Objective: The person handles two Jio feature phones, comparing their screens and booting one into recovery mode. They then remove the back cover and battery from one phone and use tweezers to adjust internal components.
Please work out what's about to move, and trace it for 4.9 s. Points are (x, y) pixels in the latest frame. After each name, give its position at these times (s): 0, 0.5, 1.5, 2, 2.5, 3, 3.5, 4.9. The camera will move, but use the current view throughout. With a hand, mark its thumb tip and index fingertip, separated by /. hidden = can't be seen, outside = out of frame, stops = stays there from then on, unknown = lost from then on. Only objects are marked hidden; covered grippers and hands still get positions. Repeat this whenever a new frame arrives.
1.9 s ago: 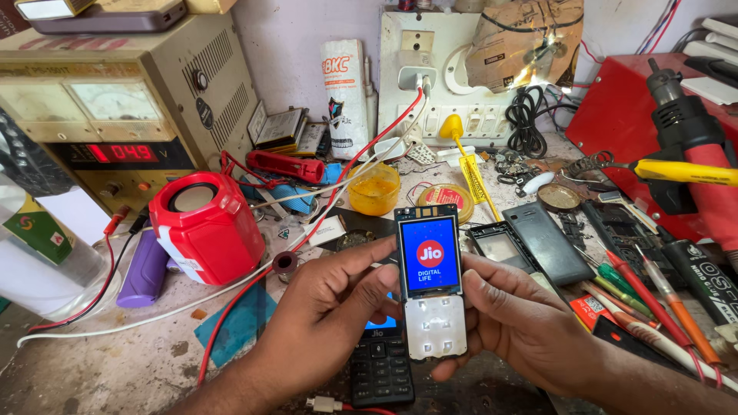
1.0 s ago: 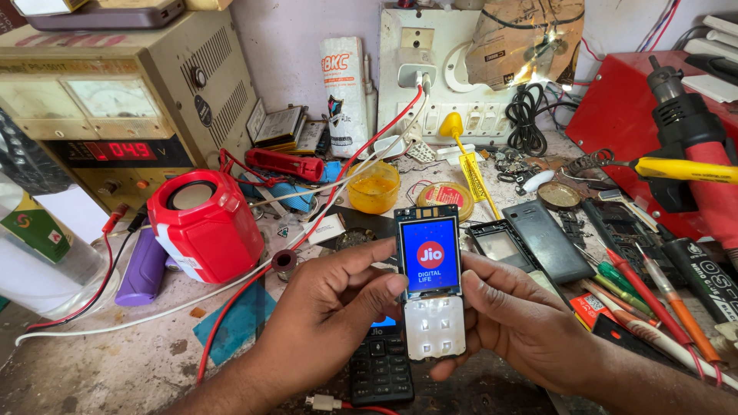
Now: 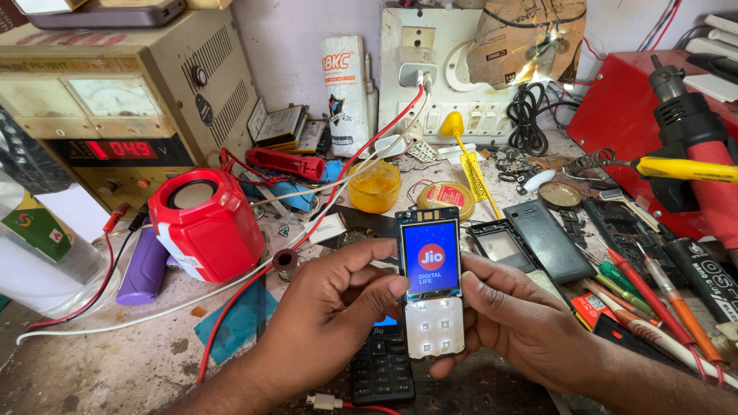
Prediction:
Jio phone without front casing, white keypad membrane: (432, 287) (432, 287) (459, 297) (451, 318) stops
black Jio keypad phone: (379, 349) (379, 349) (379, 349) (379, 349) (383, 328) (380, 320) (375, 274) (375, 281)
left hand: (402, 290)/(422, 256) (404, 288)/(424, 255) (368, 276)/(353, 254) (436, 369)/(334, 254) (413, 368)/(343, 257) (402, 372)/(352, 284) (399, 306)/(391, 256) (406, 308)/(390, 250)
right hand: (472, 277)/(424, 269) (472, 277)/(424, 268) (466, 262)/(448, 255) (454, 283)/(437, 261) (470, 286)/(461, 264) (465, 286)/(454, 258) (470, 284)/(456, 258) (470, 281)/(457, 256)

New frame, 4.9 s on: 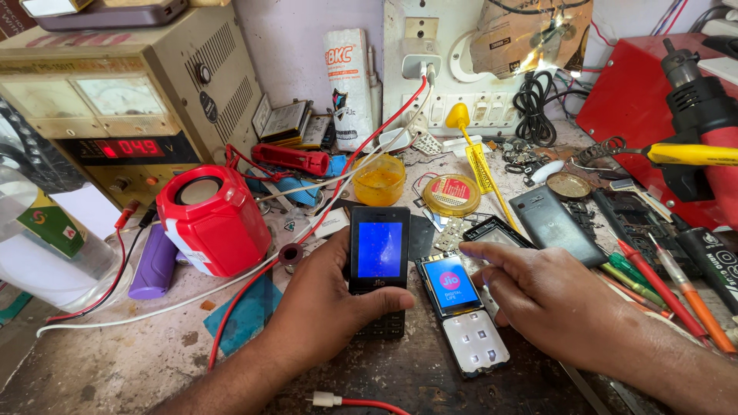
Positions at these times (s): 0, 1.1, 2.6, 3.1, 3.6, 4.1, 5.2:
right hand: (477, 274)/(464, 249) (479, 270)/(466, 235) (480, 271)/(471, 226) (479, 270)/(471, 226) (480, 271)/(471, 227) (479, 271)/(468, 225) (484, 276)/(472, 233)

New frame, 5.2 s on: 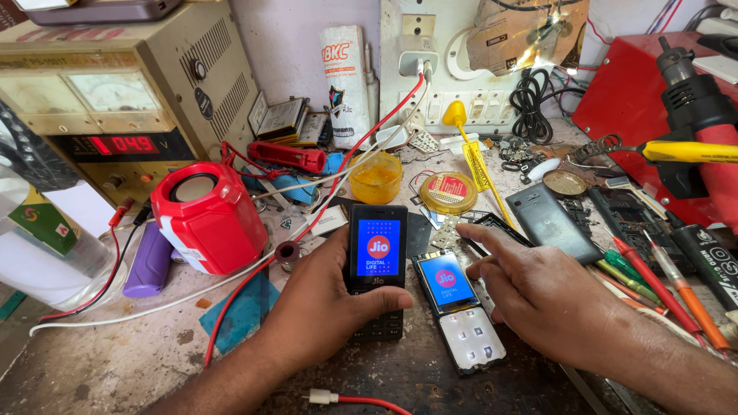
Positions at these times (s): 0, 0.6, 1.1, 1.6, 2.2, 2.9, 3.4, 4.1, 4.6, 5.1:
Jio phone without front casing, white keypad membrane: (458, 309) (458, 309) (458, 309) (458, 309) (458, 309) (458, 309) (458, 309) (471, 302) (484, 258) (489, 251)
left hand: (412, 300)/(387, 239) (408, 289)/(392, 238) (393, 292)/(378, 225) (392, 293)/(380, 222) (396, 296)/(385, 223) (394, 296)/(384, 226) (391, 291)/(379, 237) (381, 285)/(368, 245) (382, 276)/(370, 233) (382, 281)/(371, 236)
right hand: (481, 274)/(468, 231) (485, 275)/(471, 230) (470, 273)/(466, 224) (469, 272)/(465, 225) (467, 272)/(466, 228) (475, 271)/(463, 226) (446, 336)/(466, 232) (468, 327)/(462, 239) (465, 288)/(468, 229) (495, 235)/(467, 225)

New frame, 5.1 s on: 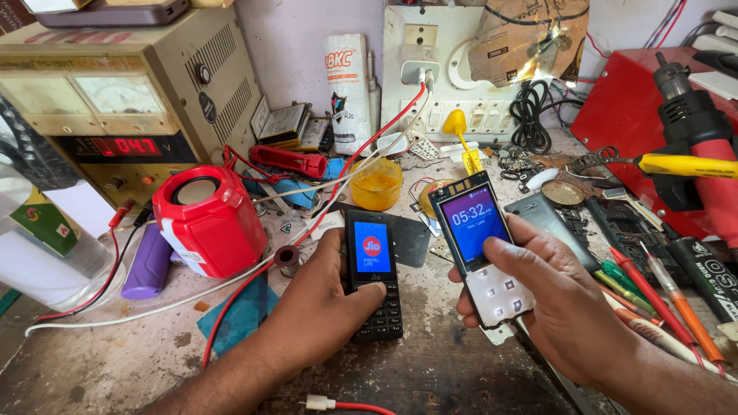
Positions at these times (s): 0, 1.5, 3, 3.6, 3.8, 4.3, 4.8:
Jio phone without front casing, white keypad membrane: (487, 258) (488, 279) (459, 294) stops
black Jio keypad phone: (374, 276) (374, 276) (366, 256) stops
left hand: (380, 287)/(370, 242) (383, 289)/(372, 234) (375, 272)/(355, 207) (374, 274)/(356, 207) (375, 275)/(357, 212) stops
right hand: (493, 243)/(466, 232) (490, 236)/(467, 253) (456, 273)/(433, 257) stops

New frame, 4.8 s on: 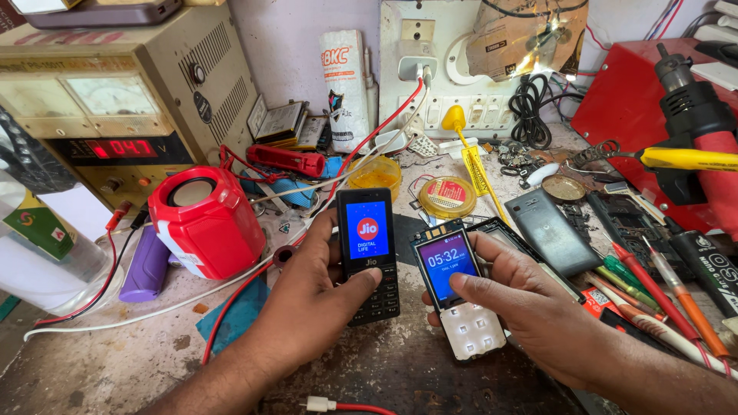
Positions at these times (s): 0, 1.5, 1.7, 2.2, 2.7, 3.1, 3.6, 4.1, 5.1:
left hand: (378, 274)/(361, 210) (376, 271)/(357, 209) (375, 270)/(357, 206) (379, 273)/(364, 206) (382, 274)/(370, 222) (384, 275)/(379, 230) (389, 279)/(383, 233) (387, 282)/(383, 237) (386, 282)/(382, 239)
right hand: (456, 276)/(433, 256) (452, 277)/(437, 261) (452, 279)/(446, 258) (451, 276)/(455, 228) (461, 271)/(455, 228) (469, 264)/(462, 220) (445, 367)/(431, 357) outside/(424, 400) outside/(420, 395)

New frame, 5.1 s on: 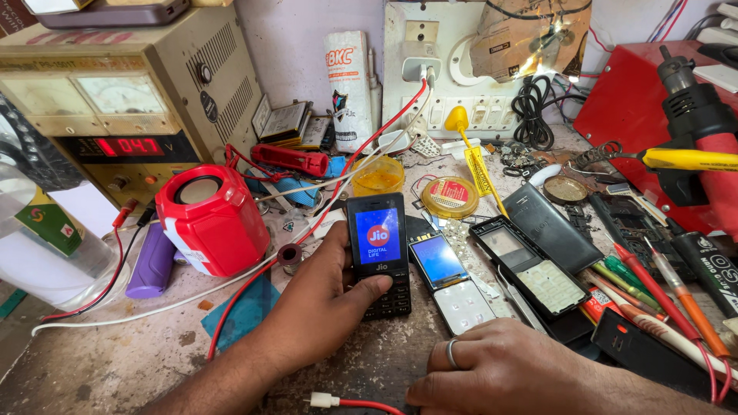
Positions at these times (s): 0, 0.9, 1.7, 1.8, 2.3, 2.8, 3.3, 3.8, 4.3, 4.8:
right hand: outside/(422, 394) outside/(421, 395) outside/(420, 394) outside/(420, 394) outside/(420, 394) outside/(420, 395) outside/(418, 394) outside/(418, 396) (433, 304)/(459, 248) (448, 310)/(463, 233)

